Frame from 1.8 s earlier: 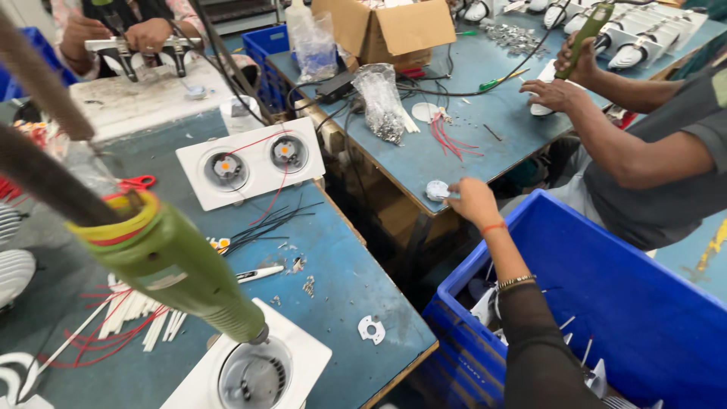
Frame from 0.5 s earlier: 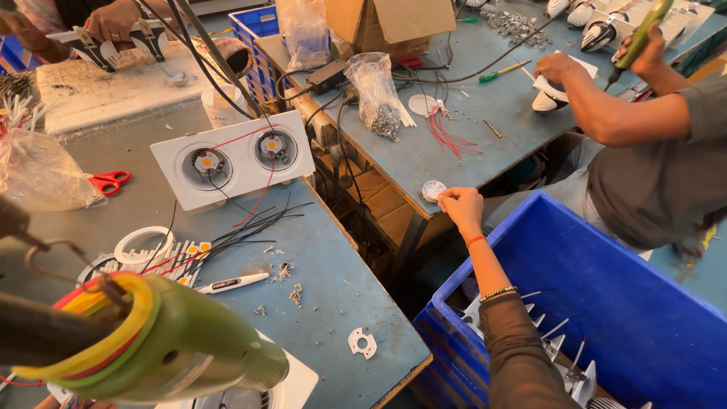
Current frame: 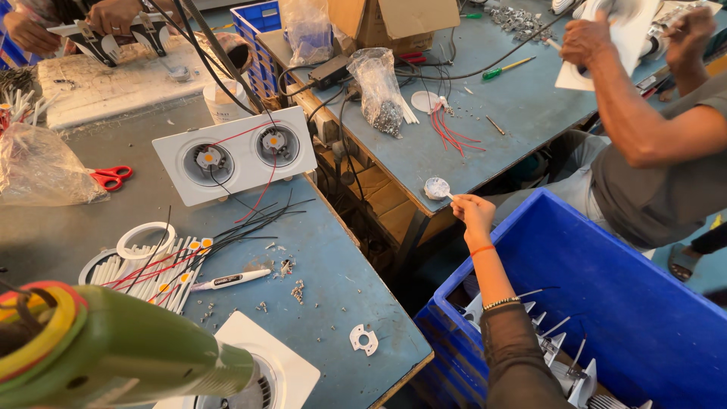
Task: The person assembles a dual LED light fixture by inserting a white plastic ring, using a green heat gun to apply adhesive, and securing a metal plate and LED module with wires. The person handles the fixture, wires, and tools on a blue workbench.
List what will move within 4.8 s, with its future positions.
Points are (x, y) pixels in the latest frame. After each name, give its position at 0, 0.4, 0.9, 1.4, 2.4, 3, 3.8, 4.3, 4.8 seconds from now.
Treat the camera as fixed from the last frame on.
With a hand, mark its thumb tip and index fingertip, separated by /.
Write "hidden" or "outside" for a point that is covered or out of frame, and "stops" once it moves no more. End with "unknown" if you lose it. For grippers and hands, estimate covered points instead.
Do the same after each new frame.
small white paste applicator stick: (450, 195) (452, 192) (345, 234) (124, 323) (111, 334) (127, 324) hidden hidden hidden
right hand: (457, 197)/(455, 196) (455, 193)/(454, 191) (276, 214)/(267, 209) (141, 319)/(134, 317) (143, 336)/(123, 336) (158, 325)/(143, 316) (437, 179)/(433, 177) (451, 200)/(446, 194) outside

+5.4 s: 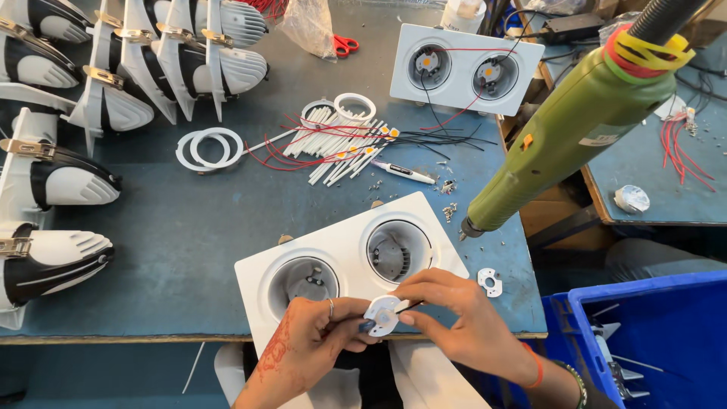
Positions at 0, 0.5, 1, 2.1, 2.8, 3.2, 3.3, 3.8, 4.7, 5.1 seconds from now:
LED module in white holder with wires: (383, 315) (404, 320) (405, 300) (399, 260) hidden hidden hidden (390, 258) stops
left hand: (358, 325)/(379, 308) (375, 329)/(395, 313) (380, 315)/(388, 298) (376, 264)/(371, 262) (378, 264)/(374, 263) (374, 266)/(371, 265) (376, 266)/(372, 266) (384, 311)/(378, 280) stops
right hand: (405, 320)/(394, 298) (421, 325)/(411, 316) (439, 320)/(422, 298) (420, 302)/(407, 259) (409, 333)/(412, 269) (406, 330)/(408, 269) (405, 328)/(406, 268) (401, 323)/(414, 267) (406, 324)/(418, 265) (408, 327)/(422, 271)

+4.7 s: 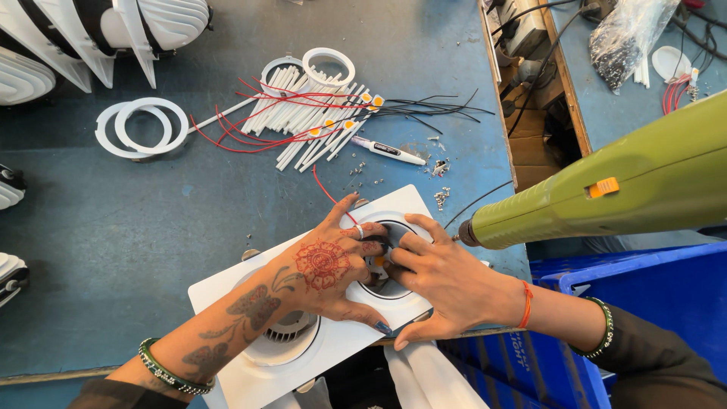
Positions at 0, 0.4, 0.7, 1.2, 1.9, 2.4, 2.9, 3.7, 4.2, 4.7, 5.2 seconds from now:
LED module in white holder with wires: (378, 265) (380, 264) (380, 263) (375, 264) (378, 266) (386, 256) (389, 253) (389, 255) (388, 257) (377, 261) (376, 264)
left hand: (379, 338)/(358, 286) (379, 337)/(358, 286) (380, 337)/(360, 285) (376, 338)/(359, 284) (376, 338)/(357, 282) (378, 323)/(364, 279) (381, 317)/(372, 275) (379, 317)/(375, 279) (371, 315)/(371, 274) (362, 307)/(367, 277) (355, 285)/(370, 275)
right hand: (399, 354)/(411, 274) (401, 358)/(415, 280) (398, 357)/(407, 276) (387, 353)/(400, 276) (391, 352)/(394, 270) (506, 225)/(509, 219) (487, 226)/(482, 220) (485, 232)/(482, 224) (472, 221)/(468, 214) (469, 220)/(467, 216) (491, 225)/(493, 220)

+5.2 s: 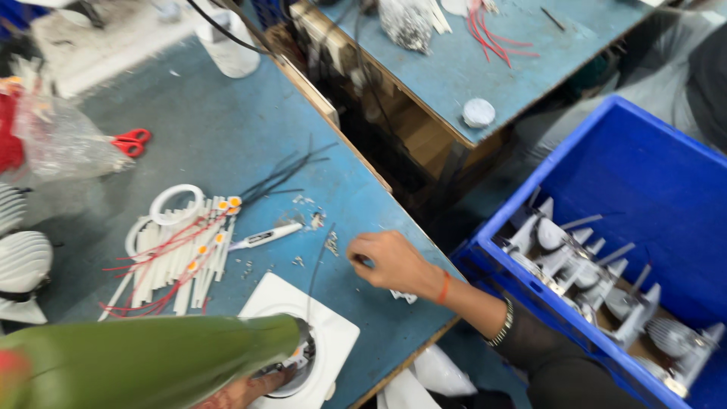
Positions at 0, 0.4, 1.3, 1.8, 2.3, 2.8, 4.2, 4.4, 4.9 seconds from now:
LED module in white holder with wires: (295, 354) (274, 359) (248, 379) (245, 377) (245, 381) (251, 374) (292, 350) (281, 355) (257, 371)
left hand: (281, 391)/(296, 368) outside/(274, 388) outside/(244, 402) outside/(243, 399) outside/(243, 408) outside/(246, 405) outside/(298, 371) outside/(285, 380) outside/(259, 397)
right hand: (355, 264)/(353, 259) (338, 323)/(329, 319) (255, 364)/(242, 365) (255, 350)/(250, 347) (299, 371)/(288, 368) (346, 276)/(339, 269) (309, 259)/(311, 254) (345, 264)/(339, 256) (294, 397)/(265, 400)

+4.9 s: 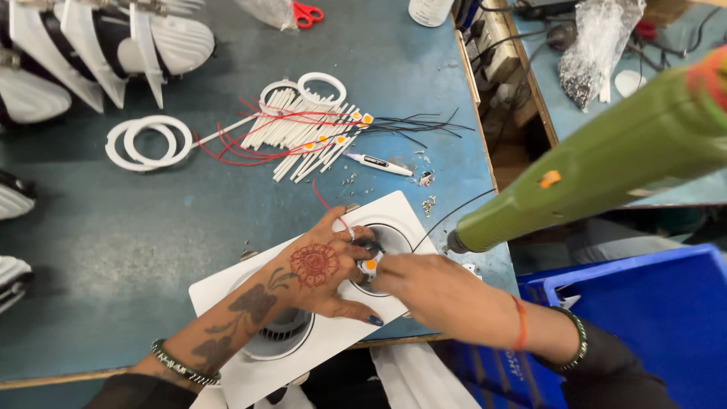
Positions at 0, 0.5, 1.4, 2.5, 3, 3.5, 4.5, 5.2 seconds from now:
green electric screwdriver: (602, 165) (602, 165) (602, 165) (602, 165) (602, 165) (602, 165) (575, 274) (559, 187)
left hand: (371, 327)/(352, 286) (368, 326)/(342, 282) (371, 326)/(342, 282) (371, 324)/(342, 284) (370, 325)/(341, 284) (369, 320)/(348, 279) (372, 318)/(341, 275) (374, 321)/(340, 277)
right hand: (410, 301)/(384, 290) (377, 275)/(373, 263) (380, 272)/(376, 268) (378, 270)/(377, 271) (379, 269)/(383, 270) (495, 251)/(508, 228) (669, 345)/(513, 255) (657, 233)/(531, 184)

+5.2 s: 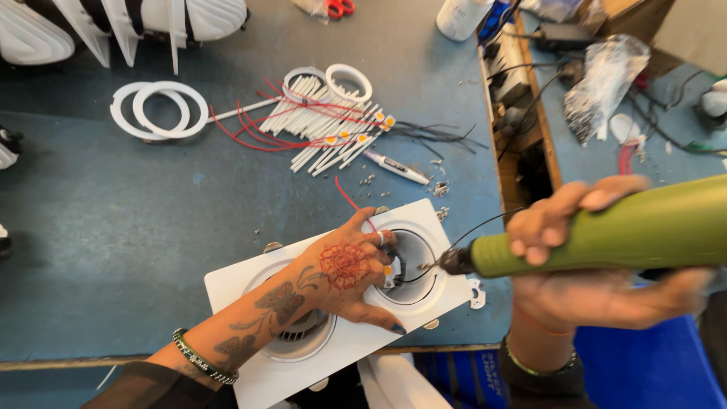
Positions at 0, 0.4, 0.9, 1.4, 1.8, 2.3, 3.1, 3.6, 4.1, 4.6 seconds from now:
green electric screwdriver: (608, 233) (554, 289) (558, 290) (555, 285) (552, 281) (534, 260) (603, 233) (691, 184) stops
left hand: (395, 339)/(358, 289) (392, 333)/(352, 284) (392, 326)/(360, 281) (393, 325)/(360, 281) (392, 328)/(359, 281) (393, 329)/(359, 281) (393, 332)/(362, 279) (389, 313)/(373, 265) (383, 299)/(373, 262) (379, 292)/(376, 266)
right hand: (705, 290)/(580, 226) (587, 325)/(509, 267) (583, 332)/(510, 267) unknown

